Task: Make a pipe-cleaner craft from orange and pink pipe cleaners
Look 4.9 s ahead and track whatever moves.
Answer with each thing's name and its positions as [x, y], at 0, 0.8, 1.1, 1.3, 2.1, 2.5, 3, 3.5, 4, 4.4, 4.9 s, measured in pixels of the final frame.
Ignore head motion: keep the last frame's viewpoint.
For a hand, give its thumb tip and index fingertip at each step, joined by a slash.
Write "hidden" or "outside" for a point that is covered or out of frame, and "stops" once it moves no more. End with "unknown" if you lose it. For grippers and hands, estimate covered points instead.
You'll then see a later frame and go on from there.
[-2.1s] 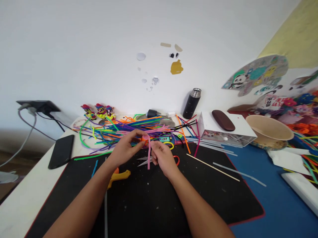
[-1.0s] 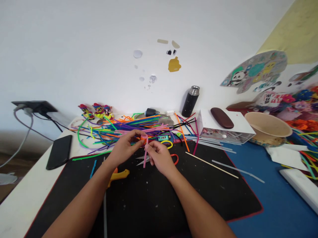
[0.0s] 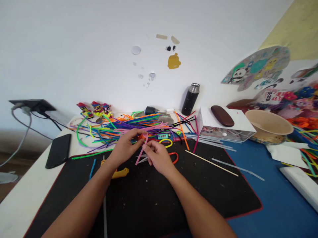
left hand: [144, 138]/[147, 134] [146, 141]/[149, 137] [147, 141]/[150, 136] [148, 142]/[150, 133] [150, 140]/[151, 137] [151, 140]/[150, 138] [145, 135]/[146, 132] [145, 134]/[146, 130] [146, 139]/[148, 131] stops
right hand: [142, 144]/[144, 150] [150, 136]/[148, 142] [148, 136]/[146, 142] [149, 137]/[147, 141] [149, 137]/[147, 142] [149, 137]/[147, 142] [151, 135]/[148, 144] [145, 140]/[145, 143] [146, 140]/[145, 143] [146, 140]/[143, 139] [146, 139]/[143, 140]

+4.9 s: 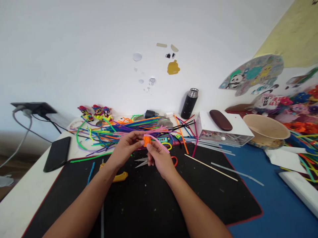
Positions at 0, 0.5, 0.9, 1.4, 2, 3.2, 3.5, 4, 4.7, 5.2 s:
right hand: [146, 142]/[142, 143] [147, 142]/[143, 144] [146, 143]/[143, 146] [146, 143]/[144, 146] [146, 144]/[142, 145] [144, 146]/[142, 144] [145, 145]/[143, 142] [143, 146]/[142, 147] [140, 148]/[140, 149] [141, 149]/[142, 151]

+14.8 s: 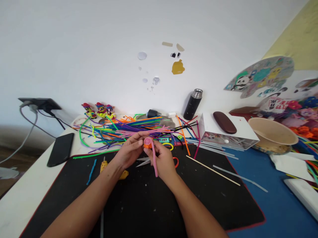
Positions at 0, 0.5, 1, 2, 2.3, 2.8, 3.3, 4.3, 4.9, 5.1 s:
orange and pink pipe-cleaner craft: [149, 145] [148, 145] [149, 145] [149, 144] [149, 145] [149, 145] [149, 145] [150, 143] [136, 132] [140, 134]
left hand: [144, 141]/[148, 134] [146, 142]/[148, 135] [145, 142]/[149, 134] [147, 141]/[149, 134] [147, 142]/[149, 134] [146, 141]/[149, 134] [146, 141]/[148, 134] [150, 146]/[152, 142] [139, 132]/[138, 130] [143, 135]/[142, 132]
right hand: [144, 149]/[145, 148] [144, 149]/[144, 149] [144, 149]/[144, 148] [144, 149]/[143, 147] [144, 150]/[143, 147] [143, 150]/[143, 144] [144, 150]/[143, 145] [143, 149]/[143, 146] [149, 142]/[146, 145] [152, 140]/[147, 145]

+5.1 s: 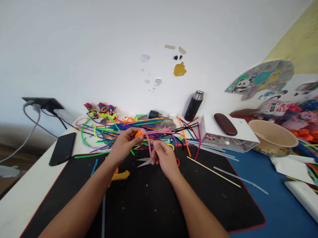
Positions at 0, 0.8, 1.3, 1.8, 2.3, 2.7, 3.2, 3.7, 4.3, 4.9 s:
orange and pink pipe-cleaner craft: [142, 134] [145, 139] [145, 139] [145, 139] [144, 138] [145, 139] [145, 140] [142, 138] [144, 142] [144, 143]
left hand: [145, 136]/[144, 133] [148, 140]/[150, 133] [148, 140]/[148, 134] [149, 140]/[149, 134] [148, 139]/[148, 133] [146, 140]/[148, 135] [148, 141]/[148, 136] [147, 139]/[145, 136] [149, 142]/[148, 139] [148, 145]/[148, 143]
right hand: [153, 141]/[149, 145] [148, 146]/[148, 151] [149, 146]/[149, 151] [147, 148]/[147, 153] [147, 149]/[146, 154] [147, 149]/[146, 154] [147, 149]/[145, 154] [148, 149]/[146, 147] [148, 151]/[144, 148] [148, 150]/[142, 148]

